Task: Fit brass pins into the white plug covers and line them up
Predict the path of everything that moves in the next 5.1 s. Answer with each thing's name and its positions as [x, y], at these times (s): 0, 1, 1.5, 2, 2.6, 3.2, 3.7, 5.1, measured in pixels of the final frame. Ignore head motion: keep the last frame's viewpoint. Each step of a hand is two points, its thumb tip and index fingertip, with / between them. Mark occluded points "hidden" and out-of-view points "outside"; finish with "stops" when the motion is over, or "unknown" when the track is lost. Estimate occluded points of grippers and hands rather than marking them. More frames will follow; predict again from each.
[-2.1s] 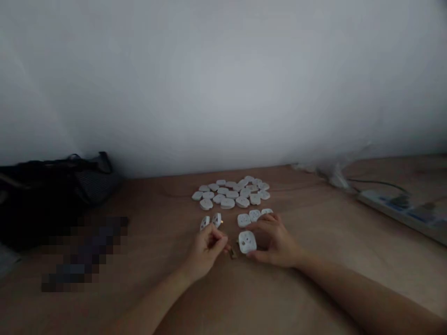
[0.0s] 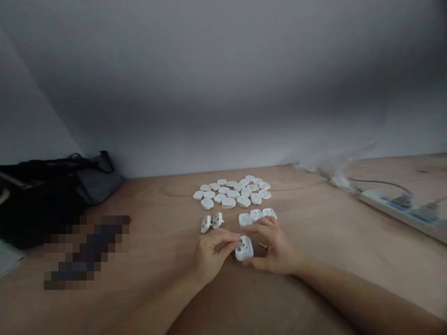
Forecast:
white plug cover: [244, 248] [242, 246] [241, 246] [242, 247] [242, 248] [243, 245] [249, 228] [229, 218]
white plug cover: [245, 220] [245, 220] [245, 220] [245, 220] [245, 220] [245, 220] [245, 220] [249, 242]
brass pin: hidden hidden [259, 243] [249, 243] [246, 246] [246, 245] hidden hidden
left hand: [240, 242]/[241, 241] [246, 262]/[244, 236] [245, 262]/[242, 236] [246, 263]/[243, 238] [248, 264]/[244, 239] [248, 262]/[243, 236] [244, 269]/[243, 240] [229, 248]/[238, 245]
right hand: [247, 264]/[242, 235] [256, 272]/[251, 236] [262, 243]/[265, 244] [251, 244]/[252, 243] [249, 246]/[247, 252] [249, 270]/[243, 228] [249, 240]/[248, 222] [249, 254]/[246, 235]

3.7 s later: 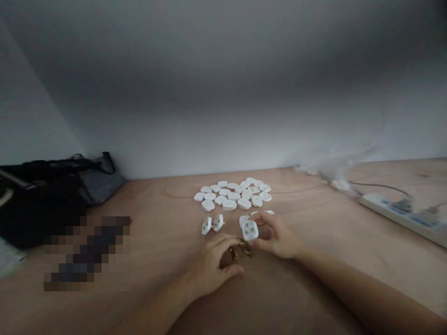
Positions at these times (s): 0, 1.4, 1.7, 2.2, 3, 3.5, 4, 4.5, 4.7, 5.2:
white plug cover: [250, 230] [231, 219] stops
white plug cover: [244, 221] [251, 243] [249, 246] [247, 248] [248, 249] [248, 249] [252, 244] [248, 253] stops
brass pin: hidden hidden [230, 244] [240, 244] [245, 248] hidden hidden hidden hidden hidden
brass pin: hidden hidden hidden hidden hidden hidden [239, 253] [239, 243] [243, 246] [245, 249]
left hand: [246, 270]/[244, 242] [230, 250]/[239, 247] [229, 243]/[232, 247] [235, 245]/[240, 242] [243, 252]/[250, 249] [242, 261]/[247, 250] [236, 250]/[236, 254] [239, 243]/[238, 251] [241, 244]/[239, 252] [245, 247]/[243, 251]
right hand: [250, 242]/[249, 224] [250, 256]/[247, 236] [250, 265]/[246, 235] [250, 264]/[244, 242] [247, 264]/[245, 243] [249, 265]/[244, 238] [253, 260]/[249, 236] [249, 270]/[244, 245] stops

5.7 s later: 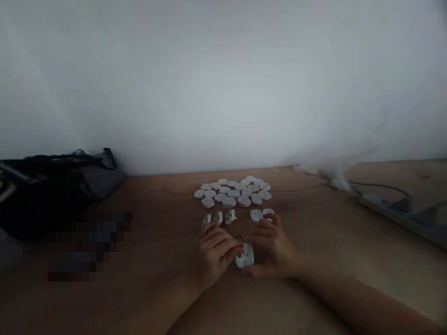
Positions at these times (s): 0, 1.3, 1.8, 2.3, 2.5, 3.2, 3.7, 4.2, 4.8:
white plug cover: [245, 255] [237, 243] [238, 245] [239, 246] stops
left hand: [242, 248]/[241, 247] [238, 256]/[237, 230] [239, 259]/[237, 233] [240, 260]/[238, 234] [240, 260]/[238, 234] [240, 261]/[238, 235] [242, 261]/[241, 236] [242, 258]/[240, 233] [245, 263]/[243, 234]
right hand: [244, 273]/[240, 243] [248, 262]/[247, 247] [256, 245]/[252, 245] [256, 243]/[259, 244] [257, 238]/[257, 240] [253, 248]/[246, 252] [249, 250]/[244, 250] [248, 259]/[242, 228] [244, 245]/[242, 236]

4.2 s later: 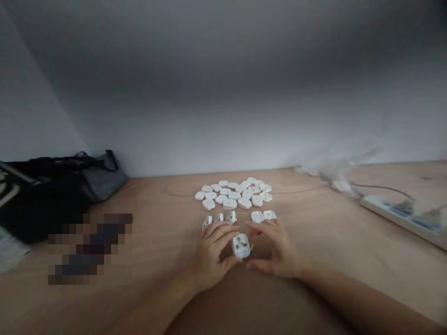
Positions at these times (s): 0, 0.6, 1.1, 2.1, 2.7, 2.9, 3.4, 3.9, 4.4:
white plug cover: [241, 246] [243, 248] [246, 245] [242, 216] stops
white plug cover: [257, 217] [257, 217] [257, 217] [257, 221] [256, 237] [256, 238] [251, 245] [248, 247] [247, 248]
left hand: [244, 260]/[242, 235] [247, 265]/[245, 235] [245, 260]/[243, 234] [239, 259]/[249, 246] [242, 250]/[242, 243] [241, 249]/[244, 244] [230, 243]/[241, 242] [232, 240]/[234, 241] [237, 247]/[242, 245]
right hand: [250, 260]/[244, 229] [246, 247]/[243, 238] [247, 259]/[247, 238] [258, 228]/[252, 213] [257, 248]/[252, 230] [258, 250]/[251, 229] [251, 260]/[249, 238] [253, 268]/[247, 239] [252, 264]/[246, 241]

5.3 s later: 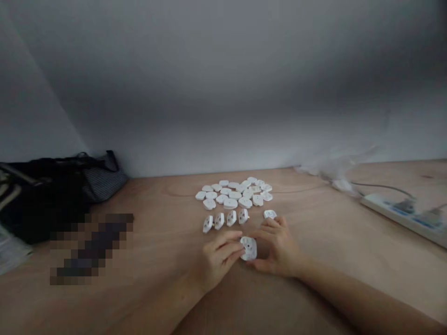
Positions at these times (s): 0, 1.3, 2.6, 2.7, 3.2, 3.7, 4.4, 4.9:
white plug cover: [249, 248] [252, 244] [247, 247] [247, 250] [236, 237] [239, 244] [244, 249] [243, 248]
brass pin: hidden [239, 240] [244, 242] [243, 244] [232, 231] [236, 239] hidden hidden
left hand: [241, 251]/[245, 248] [236, 240]/[239, 242] [250, 269]/[245, 230] [251, 271]/[245, 232] [240, 250]/[235, 227] [243, 258]/[240, 233] [249, 267]/[246, 237] [249, 264]/[245, 237]
right hand: [250, 263]/[248, 242] [256, 258]/[251, 237] [250, 262]/[243, 235] [249, 265]/[243, 236] [250, 260]/[247, 249] [254, 247]/[253, 250] [254, 247]/[250, 247] [253, 248]/[248, 251]

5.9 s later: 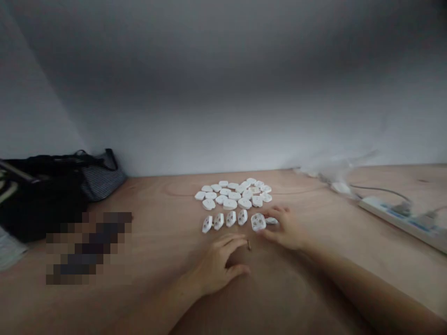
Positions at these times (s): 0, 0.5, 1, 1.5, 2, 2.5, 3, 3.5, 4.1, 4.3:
white plug cover: [272, 219] [270, 217] [260, 242] [255, 244] [252, 248] [252, 248] [252, 252] [261, 238] [254, 247] [253, 250]
brass pin: hidden hidden hidden [239, 243] [246, 247] [248, 250] [247, 252] [256, 238] [249, 249] [248, 251]
left hand: [250, 271]/[250, 243] [247, 267]/[251, 242] [236, 246]/[239, 250] [236, 242]/[240, 243] [243, 249]/[247, 248] [248, 261]/[253, 245] [250, 268]/[247, 232] [240, 253]/[247, 241] [237, 241]/[242, 240] [240, 245]/[246, 245]
right hand: [259, 232]/[256, 218] [265, 221]/[262, 205] [262, 249]/[257, 233] [256, 259]/[254, 239] [251, 264]/[249, 242] [251, 267]/[249, 244] [253, 277]/[245, 242] [263, 250]/[259, 231] [258, 264]/[251, 242] [256, 268]/[249, 245]

